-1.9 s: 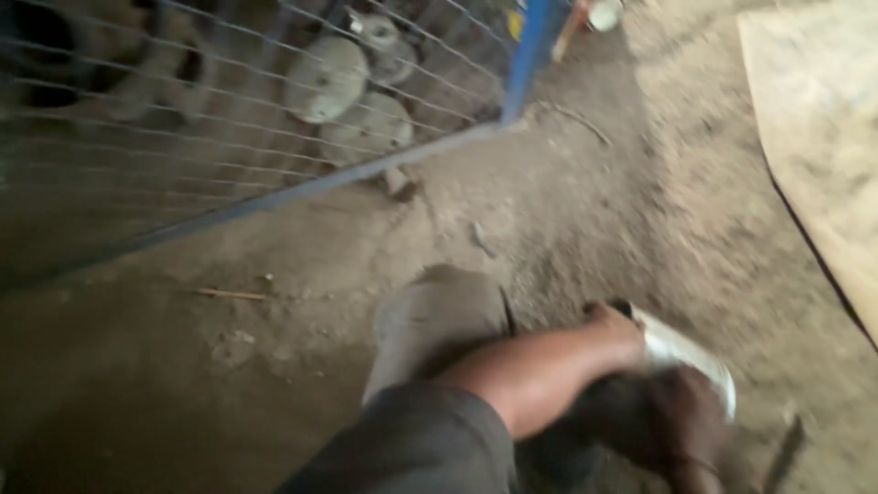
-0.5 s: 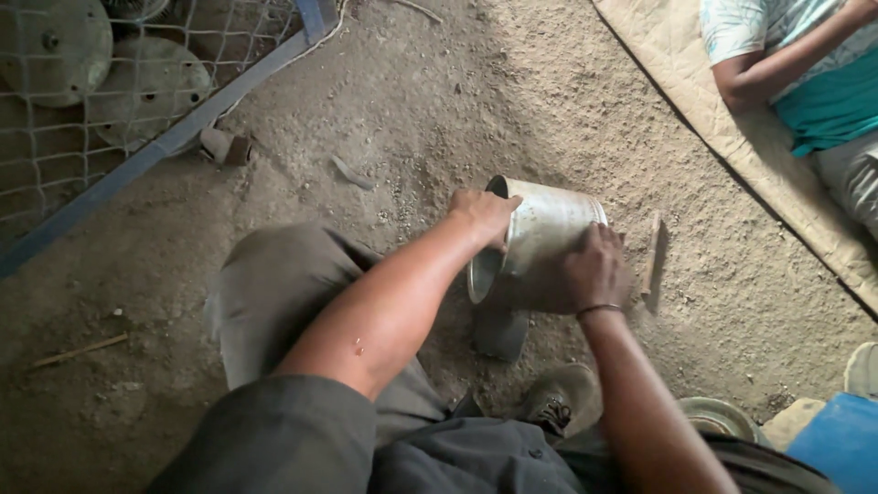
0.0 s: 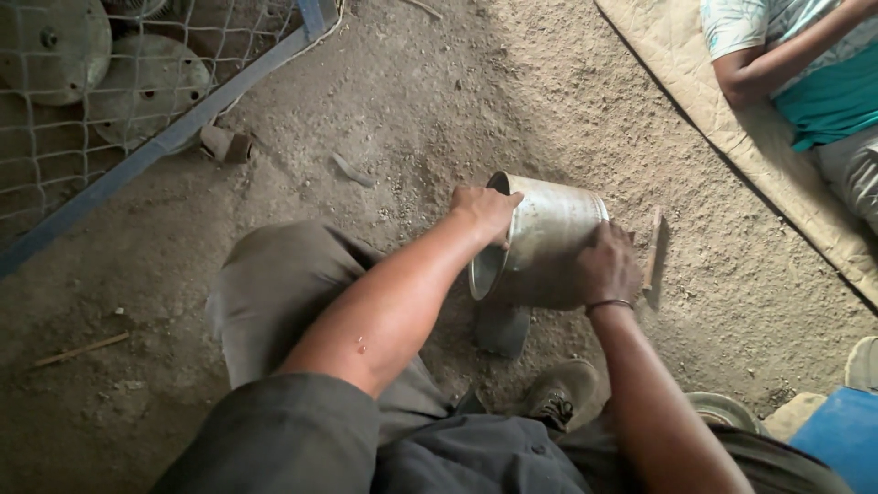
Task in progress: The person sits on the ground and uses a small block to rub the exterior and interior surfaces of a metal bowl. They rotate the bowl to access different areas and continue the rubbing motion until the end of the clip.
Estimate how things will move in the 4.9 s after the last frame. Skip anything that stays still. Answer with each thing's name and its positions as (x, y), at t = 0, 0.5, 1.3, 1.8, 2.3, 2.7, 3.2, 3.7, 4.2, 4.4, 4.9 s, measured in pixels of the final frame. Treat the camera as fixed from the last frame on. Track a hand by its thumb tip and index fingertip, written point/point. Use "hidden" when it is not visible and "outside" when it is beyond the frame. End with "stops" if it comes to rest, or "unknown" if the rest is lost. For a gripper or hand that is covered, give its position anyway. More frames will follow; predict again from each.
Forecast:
deep metal bowl: (542, 243) (532, 240) (515, 231) (509, 230) (517, 223) (516, 227) stops
left hand: (505, 248)/(519, 196) (504, 213)/(498, 205) (482, 229)/(503, 181) (519, 240)/(541, 200) (518, 259)/(560, 198) (520, 261)/(555, 204) (523, 270)/(560, 201) (524, 253)/(561, 201) (525, 262)/(566, 197) (523, 270)/(563, 197) (526, 261)/(568, 195)
right hand: (585, 238)/(587, 237) (545, 242)/(553, 236) (548, 237)/(553, 221) (549, 231)/(560, 212) (553, 249)/(565, 231) (571, 201)/(567, 199) (573, 200)/(572, 196) (574, 211)/(570, 209) (563, 243)/(568, 230) (573, 198)/(568, 196) (573, 203)/(571, 203)

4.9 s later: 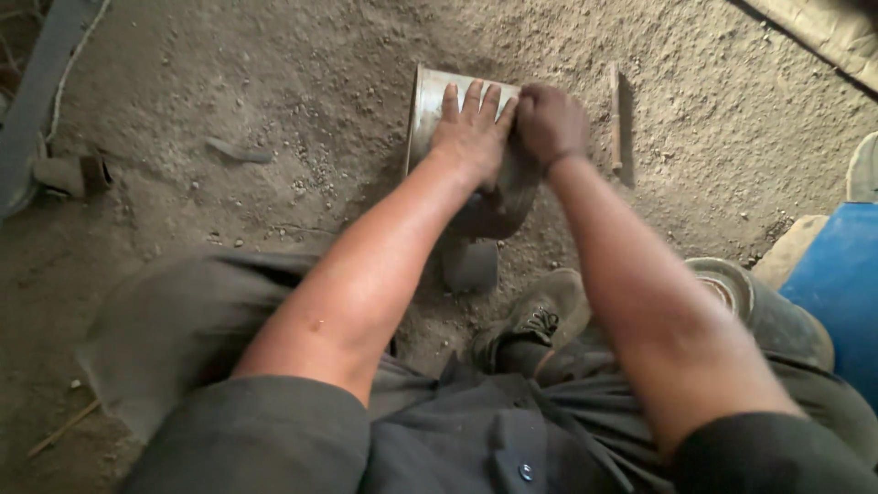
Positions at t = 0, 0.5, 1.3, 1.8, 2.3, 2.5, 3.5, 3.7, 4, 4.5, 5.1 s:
left hand: (489, 189)/(515, 93) (484, 192)/(515, 96) (494, 194)/(517, 96) (492, 191)/(515, 98) (496, 171)/(521, 94) (490, 193)/(516, 103) (495, 190)/(514, 94) (493, 190)/(516, 100) (493, 183)/(514, 99) (490, 197)/(511, 99) (490, 198)/(510, 100)
right hand: (524, 100)/(523, 98) (523, 127)/(522, 113) (529, 123)/(528, 112) (531, 107)/(528, 105) (535, 106)/(530, 108) (534, 157)/(532, 154) (524, 137)/(525, 120) (526, 161)/(529, 141) (526, 112)/(525, 100) stops

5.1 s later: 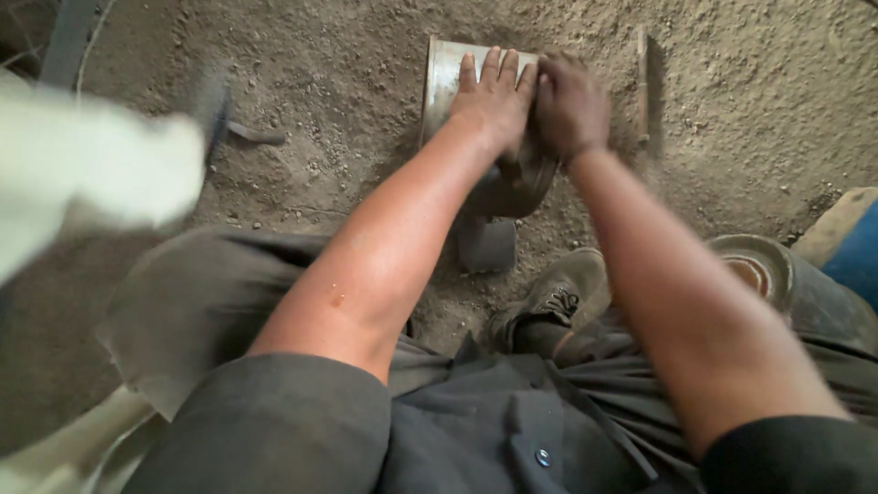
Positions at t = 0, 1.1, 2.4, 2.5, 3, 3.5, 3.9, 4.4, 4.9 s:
small dark rubbing block: hidden hidden hidden (549, 140) (557, 121) (560, 109) (561, 94) (563, 93) hidden
left hand: (509, 170)/(530, 62) (511, 172)/(529, 62) (514, 109)/(535, 60) (514, 104)/(532, 63) (512, 160)/(529, 62) (512, 164)/(528, 58) (515, 149)/(529, 55) stops
right hand: (545, 77)/(542, 61) (545, 67)/(542, 57) (543, 133)/(548, 100) (541, 154)/(547, 127) (536, 136)/(543, 109) (547, 109)/(575, 79) (555, 82)/(563, 88) (556, 85)/(568, 89) (558, 79)/(571, 78)

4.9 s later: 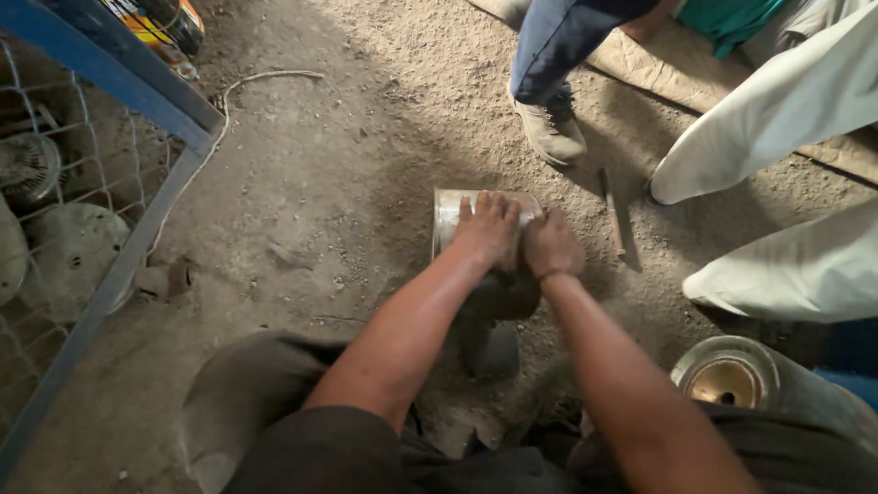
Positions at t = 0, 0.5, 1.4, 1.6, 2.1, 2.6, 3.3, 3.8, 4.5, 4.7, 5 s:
left hand: (508, 267)/(510, 202) (510, 254)/(520, 198) (510, 275)/(514, 203) (509, 273)/(515, 205) (508, 271)/(517, 204) (506, 269)/(519, 204) (507, 284)/(515, 204) (508, 269)/(516, 209) (505, 285)/(515, 211) (516, 248)/(520, 203) (497, 283)/(508, 212)
right hand: (540, 213)/(551, 211) (534, 236)/(553, 217) (534, 206)/(548, 201) (539, 225)/(550, 212) (536, 201)/(555, 192) (533, 208)/(559, 195) (529, 200)/(554, 189) (534, 200)/(555, 191) (534, 202)/(557, 196) (534, 242)/(555, 225) (529, 205)/(554, 200)

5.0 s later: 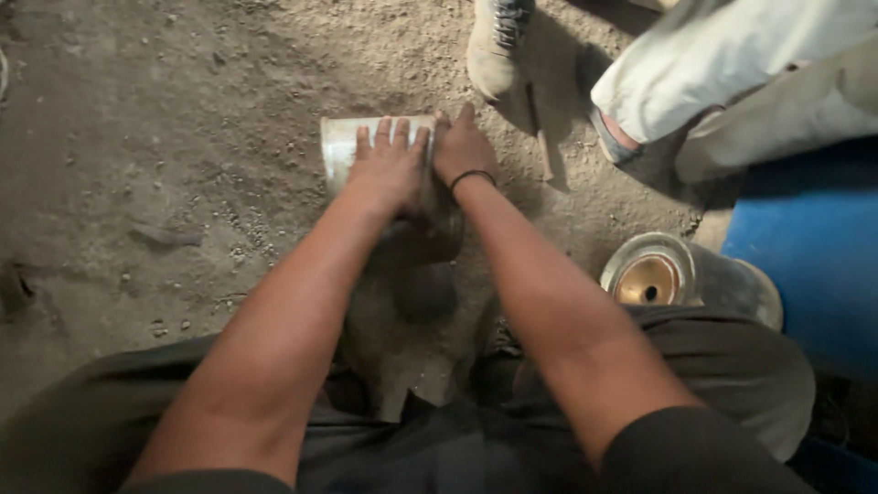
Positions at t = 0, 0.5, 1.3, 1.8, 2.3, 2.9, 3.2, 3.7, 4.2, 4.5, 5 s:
deep metal bowl: (392, 188) (389, 191) (401, 189) (401, 187) stops
left hand: (420, 215)/(419, 130) (423, 221)/(418, 127) (425, 197)/(425, 126) (429, 228)/(424, 125) (429, 194)/(431, 123) (434, 210)/(430, 129) (443, 171)/(434, 123) (423, 180)/(432, 124) (434, 214)/(431, 124) (448, 180)/(436, 123) (448, 189)/(435, 121)
right hand: (443, 119)/(471, 109) (438, 121)/(465, 106) (447, 125)/(472, 114) (441, 110)/(476, 98) (444, 113)/(484, 97) (446, 122)/(488, 101) (462, 152)/(499, 135) (452, 129)/(488, 115) (444, 112)/(486, 100) (463, 153)/(497, 141) (457, 167)/(487, 153)

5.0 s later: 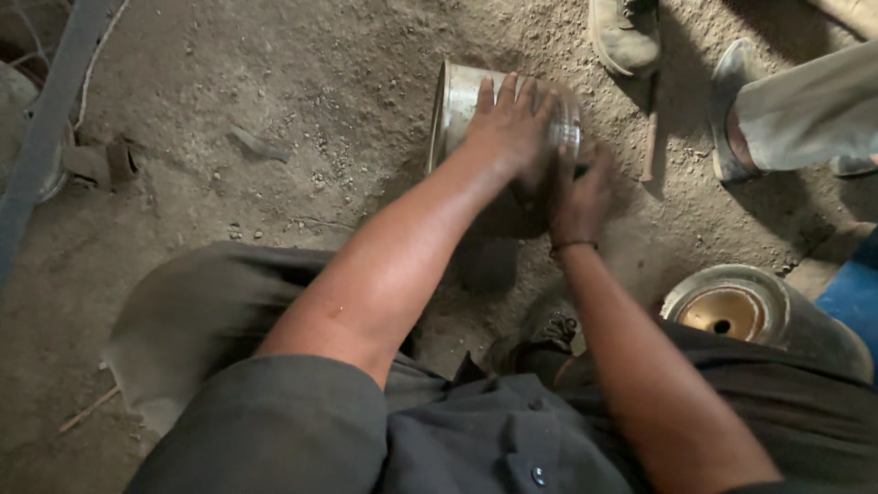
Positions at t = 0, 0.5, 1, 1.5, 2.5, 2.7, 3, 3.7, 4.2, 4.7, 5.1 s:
deep metal bowl: (503, 148) (503, 146) (501, 148) (498, 147) (490, 146) (487, 153) (488, 151) (484, 144) (497, 149) (439, 129) (444, 141)
small dark rubbing block: (582, 169) (580, 136) (581, 100) (573, 95) hidden hidden hidden (567, 167) (555, 172) (570, 183) (579, 182)
left hand: (547, 162)/(554, 86) (527, 177)/(548, 85) (523, 158)/(553, 80) (530, 146)/(545, 84) (512, 207)/(539, 99) (513, 201)/(543, 112) (511, 191)/(521, 104) (471, 138)/(421, 108) (474, 118)/(476, 113) (509, 176)/(505, 182) (502, 193)/(500, 194)
right hand: (563, 140)/(595, 133) (567, 116)/(594, 113) (562, 90)/(595, 86) (554, 90)/(588, 79) (748, 81)/(799, 33) (747, 123)/(763, 113) (825, 136)/(825, 157) (548, 162)/(559, 159) (537, 172)/(544, 179) (545, 176)/(554, 197) (553, 176)/(561, 190)

